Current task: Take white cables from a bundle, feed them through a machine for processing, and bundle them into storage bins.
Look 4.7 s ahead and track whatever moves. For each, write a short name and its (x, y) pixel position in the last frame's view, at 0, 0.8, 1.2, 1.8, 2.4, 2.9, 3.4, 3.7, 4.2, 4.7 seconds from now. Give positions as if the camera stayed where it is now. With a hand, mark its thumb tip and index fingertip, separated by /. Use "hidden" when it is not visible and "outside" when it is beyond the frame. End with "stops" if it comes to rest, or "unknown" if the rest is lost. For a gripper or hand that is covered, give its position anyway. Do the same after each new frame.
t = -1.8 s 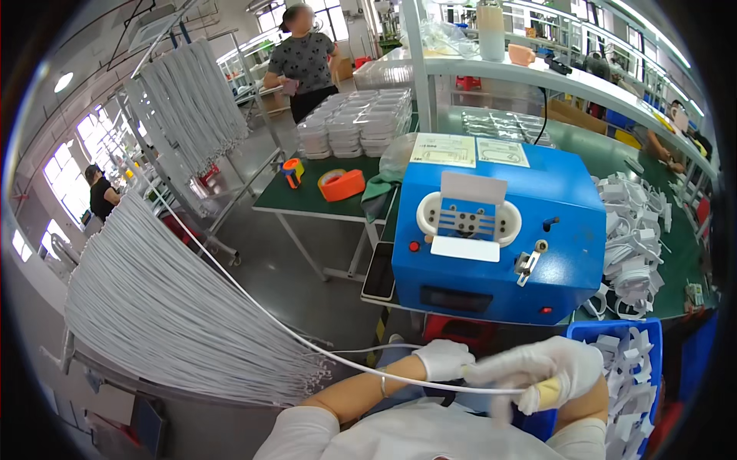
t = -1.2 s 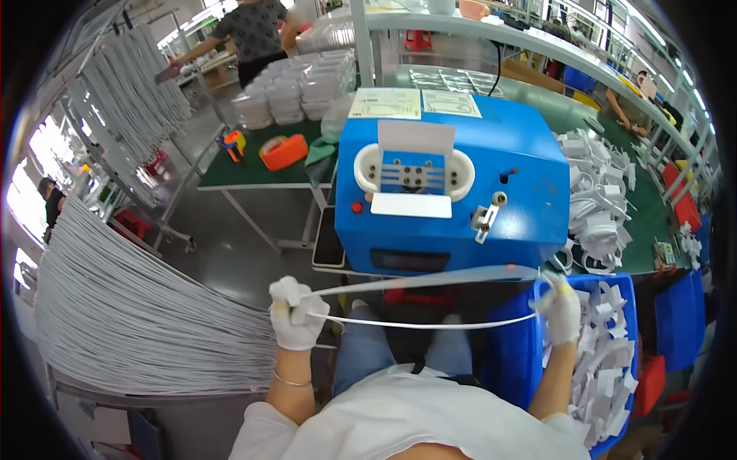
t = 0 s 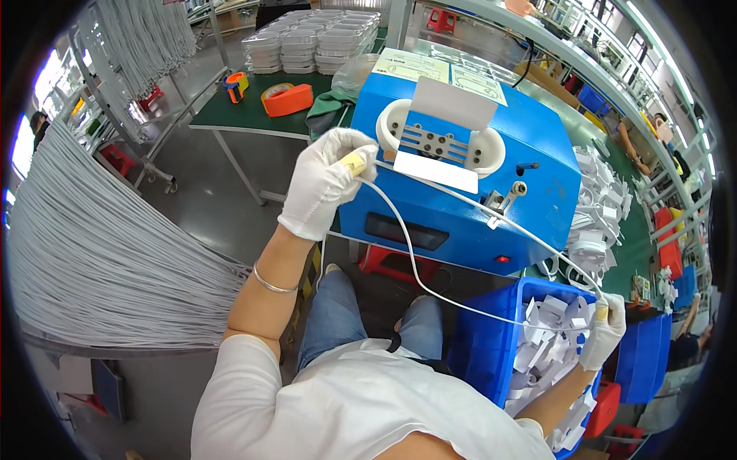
white cable: (484, 209) (545, 193) (557, 181) (567, 204) (574, 219) (558, 218) (539, 208) (527, 195) (522, 192) (476, 167)
left hand: (369, 148)/(372, 148) (380, 144)/(371, 141) (310, 198)/(306, 172) (358, 307)/(366, 300) (405, 335)/(412, 334) (409, 335)/(415, 335) (412, 338)/(421, 322) (394, 330)/(398, 317) (419, 329)/(428, 324) (403, 310)/(418, 294)
right hand: (601, 298)/(598, 299) (627, 230)/(626, 230) (596, 192)/(594, 194) (612, 240)/(608, 246) (606, 256)/(602, 260) (597, 261)/(593, 265) (567, 241)/(563, 248) (556, 223)/(550, 233) (559, 231)/(553, 242) (547, 177)/(553, 175)

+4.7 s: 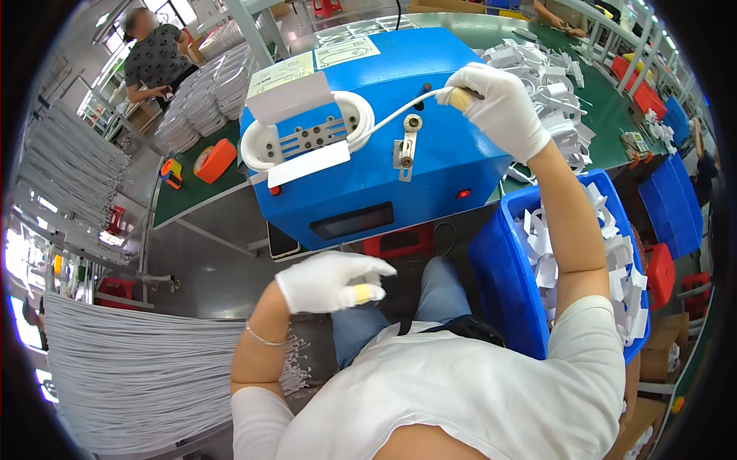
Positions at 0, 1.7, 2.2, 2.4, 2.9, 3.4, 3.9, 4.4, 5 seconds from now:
white cable: (368, 131) (356, 215) (344, 214) (356, 224) (383, 206) (320, 263) (435, 195) (439, 287) (378, 283)
left hand: (377, 296)/(390, 274) (381, 349)/(401, 325) (366, 323)/(390, 313) (388, 296)/(406, 264) (411, 342)/(425, 327) (206, 206)/(232, 200) (409, 275)/(413, 266) (268, 167)/(265, 171) (173, 200)/(182, 153)
right hand: (445, 96)/(451, 89) (435, 203)/(387, 225) (435, 205)/(386, 223) (435, 240)/(399, 231) (463, 200)/(409, 211) (414, 264)/(390, 267) (467, 211)/(461, 228) (467, 174)/(452, 185) (405, 225)/(393, 234)

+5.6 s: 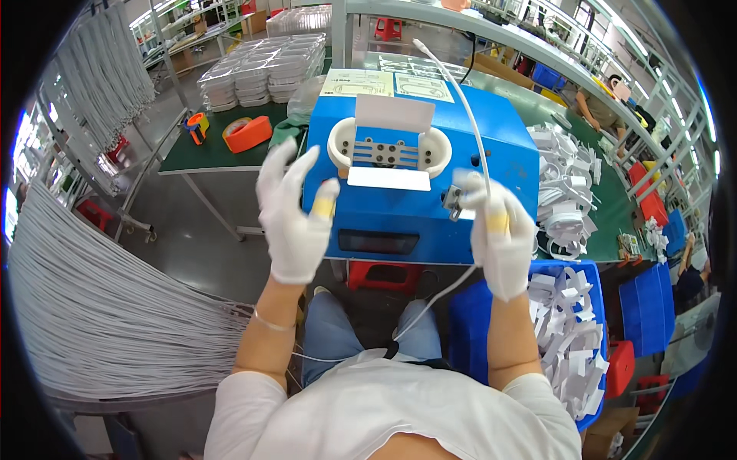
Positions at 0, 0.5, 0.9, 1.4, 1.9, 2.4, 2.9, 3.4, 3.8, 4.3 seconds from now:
white cable: (461, 279) (420, 244) (445, 210) (496, 210) (508, 263) (495, 251) (517, 285) (555, 198) (549, 205) (535, 210)
left hand: (331, 182)/(319, 153) (336, 199)/(341, 204) (312, 164)/(316, 164) (335, 159)/(331, 162) (296, 259)/(291, 246) (316, 314)/(318, 300) (289, 324)/(286, 311) (321, 328)/(322, 326) (377, 343)/(381, 336) (410, 343)/(414, 338)
right hand: (488, 194)/(462, 209) (462, 264)/(462, 275) (538, 237)/(539, 248) (550, 224)/(550, 236) (581, 161)/(581, 171) (583, 154)/(582, 163) (606, 178)/(602, 185) (620, 228)/(615, 238) (609, 252)/(604, 265) (586, 260)/(584, 271)

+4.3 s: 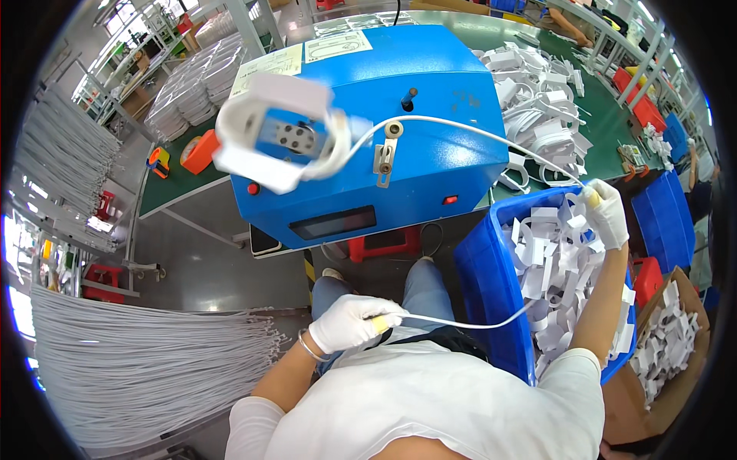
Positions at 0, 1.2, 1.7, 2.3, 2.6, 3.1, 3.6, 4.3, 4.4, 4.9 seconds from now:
white cable: (507, 141) (377, 132) (352, 132) (294, 128) (282, 131) (310, 117) (299, 121) (285, 140) (285, 134) (262, 137)
white cardboard cable holder: (279, 132) (279, 132) (279, 132) (295, 122) (289, 128) (316, 114) (308, 119) (288, 142) (285, 136) (259, 139)
left hand: (396, 322)/(401, 315) (416, 309)/(426, 294) (293, 251)/(313, 230) (225, 108)/(237, 97) (224, 125)/(236, 110) (259, 107)/(262, 97) (268, 110)/(263, 81) (249, 115)/(256, 92) (246, 115)/(251, 98) (212, 152)/(215, 129)
right hand: (584, 187)/(585, 200) (453, 150)/(450, 173) (450, 81)/(450, 78) (309, 46)/(292, 41) (326, 93)/(307, 90) (321, 96)/(324, 73) (301, 93)/(284, 86) (256, 105)/(268, 99) (248, 106)/(261, 100) (257, 119)/(268, 108)

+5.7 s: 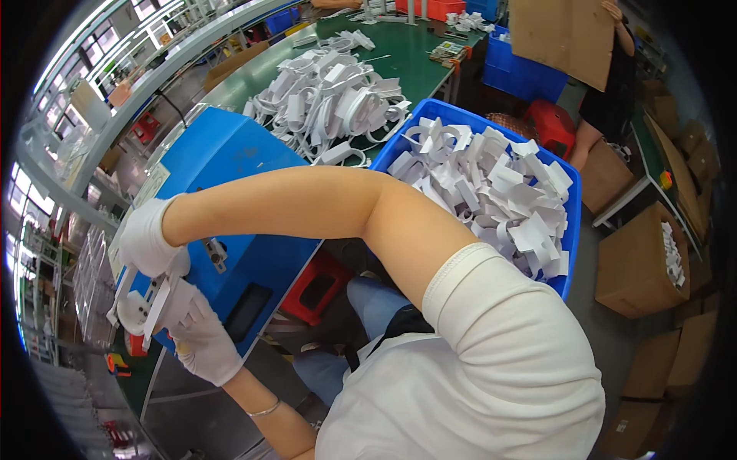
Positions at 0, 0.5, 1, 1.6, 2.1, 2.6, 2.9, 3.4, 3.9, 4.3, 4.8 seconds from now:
white cable: (147, 297) (241, 71) hidden hidden hidden hidden hidden hidden hidden hidden hidden
white cardboard cable holder: (150, 299) (232, 72) hidden hidden hidden hidden hidden hidden hidden hidden hidden
white cardboard cable holder: hidden hidden hidden (302, 258) (137, 294) (144, 285) (149, 281) (146, 287) stops
white cable: hidden hidden hidden hidden hidden hidden hidden hidden outside (130, 424) (235, 340)
left hand: (173, 331)/(159, 296) (239, 400)/(219, 358) (244, 371)/(237, 347) (238, 287)/(229, 249) (119, 312)/(109, 305) (150, 332)/(150, 324) (185, 300)/(191, 289) (147, 440)/(144, 451) outside (277, 352)/(279, 341) outside
right hand: (152, 265)/(147, 265) (254, 82)/(253, 81) (385, 200)/(387, 187) (287, 230)/(295, 214) (154, 233)/(148, 214) (146, 235)/(146, 221) (133, 246)/(142, 239) (158, 197)/(150, 185) (157, 225)/(149, 213) (160, 411)/(144, 386) (291, 214)/(282, 248)

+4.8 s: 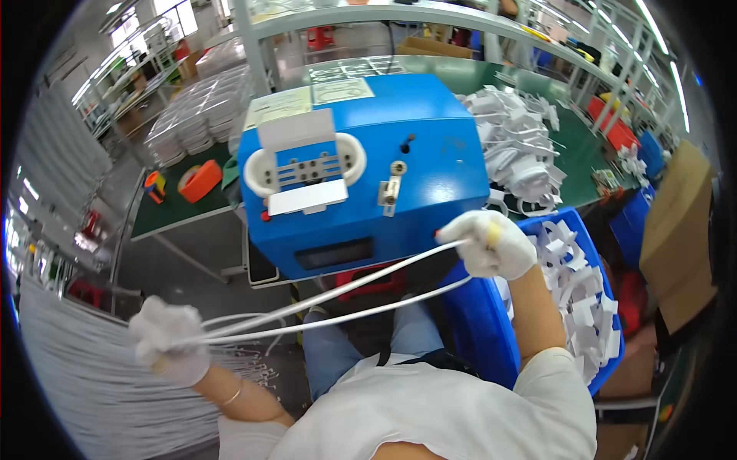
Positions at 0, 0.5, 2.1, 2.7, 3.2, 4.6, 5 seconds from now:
white cable: (368, 279) (386, 299) (418, 146) (445, 148) (472, 158) (413, 158) (359, 172)
left hand: (154, 338)/(167, 344) (248, 300)/(260, 314) (266, 193)/(258, 191) (279, 299)/(286, 289) (384, 343)/(392, 334) (402, 331)/(409, 321) (312, 260)/(330, 231)
right hand: (480, 223)/(443, 238) (456, 247)/(451, 223) (455, 138)/(461, 139) (491, 143)/(493, 148) (518, 182)/(521, 188) (450, 180)/(446, 196) (432, 141)/(436, 139)

